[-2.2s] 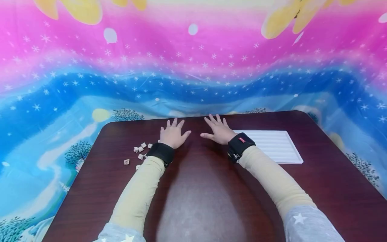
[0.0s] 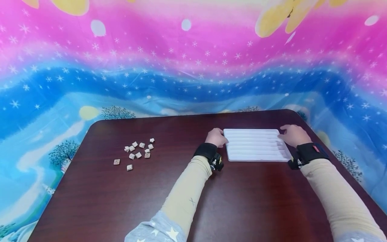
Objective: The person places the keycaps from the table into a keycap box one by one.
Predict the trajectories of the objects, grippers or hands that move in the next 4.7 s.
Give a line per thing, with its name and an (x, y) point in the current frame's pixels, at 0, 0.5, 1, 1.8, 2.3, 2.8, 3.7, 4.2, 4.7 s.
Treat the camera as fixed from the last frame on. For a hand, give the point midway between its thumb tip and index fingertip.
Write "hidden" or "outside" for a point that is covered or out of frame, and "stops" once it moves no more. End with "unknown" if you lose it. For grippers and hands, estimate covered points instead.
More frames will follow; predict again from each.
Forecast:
white grooved keycap tray: (255, 145) (256, 145) (252, 144) (230, 144) (218, 147) (210, 151) (202, 156) stops
left hand: (228, 137) (228, 140) (225, 140) (203, 141) (190, 144) (181, 149) (172, 156) (172, 154) (153, 147)
right hand: (283, 132) (287, 144) (283, 144) (260, 143) (246, 144) (239, 147) (231, 153) stops

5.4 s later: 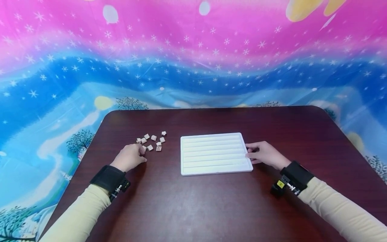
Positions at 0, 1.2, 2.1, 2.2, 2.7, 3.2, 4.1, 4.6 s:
small beige keycap: hidden (157, 152) (180, 142) (185, 141) (205, 137) (223, 135) (237, 140) (240, 145)
left hand: (147, 158) (161, 152) (184, 144) (189, 143) (209, 137) (227, 137) (241, 142) (240, 146)

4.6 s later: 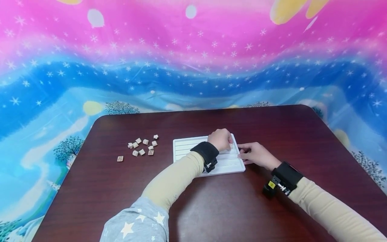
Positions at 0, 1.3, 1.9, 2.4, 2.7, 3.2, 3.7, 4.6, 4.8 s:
left hand: (232, 147) (234, 146) (234, 148) (234, 147) (234, 147) (221, 133) (186, 124) (145, 152) (145, 152)

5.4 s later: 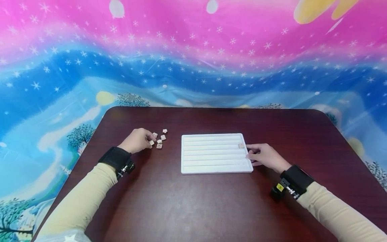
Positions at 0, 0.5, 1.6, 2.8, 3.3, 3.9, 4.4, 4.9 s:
small beige keycap: (151, 143) (158, 136) (199, 132) (230, 131) (235, 139) (237, 144) stops
left hand: (155, 144) (162, 138) (203, 134) (234, 131) (238, 141) (239, 146) stops

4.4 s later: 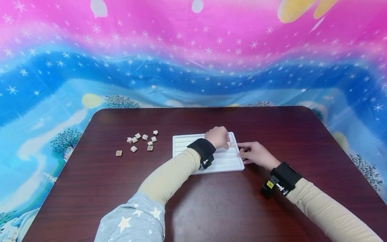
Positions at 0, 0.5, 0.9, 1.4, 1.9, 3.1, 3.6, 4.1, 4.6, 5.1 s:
small beige keycap: (134, 149) (134, 149) (134, 149) (134, 149) (134, 149) (134, 149) (136, 147) (152, 144) (174, 138) (193, 137)
left hand: (230, 146) (230, 146) (229, 138) (223, 133) (193, 128) (137, 149) (139, 148) (156, 145) (178, 138) (198, 137)

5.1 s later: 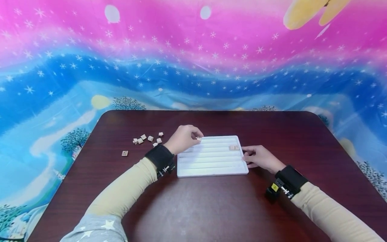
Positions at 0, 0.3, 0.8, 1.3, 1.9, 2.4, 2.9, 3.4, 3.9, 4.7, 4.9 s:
small beige keycap: (198, 138) (206, 138) (217, 137) (225, 140) (228, 146) stops
left hand: (203, 139) (210, 139) (221, 138) (228, 140) (228, 146) (229, 148) (230, 147) (230, 147) (230, 146) (217, 141) (209, 142)

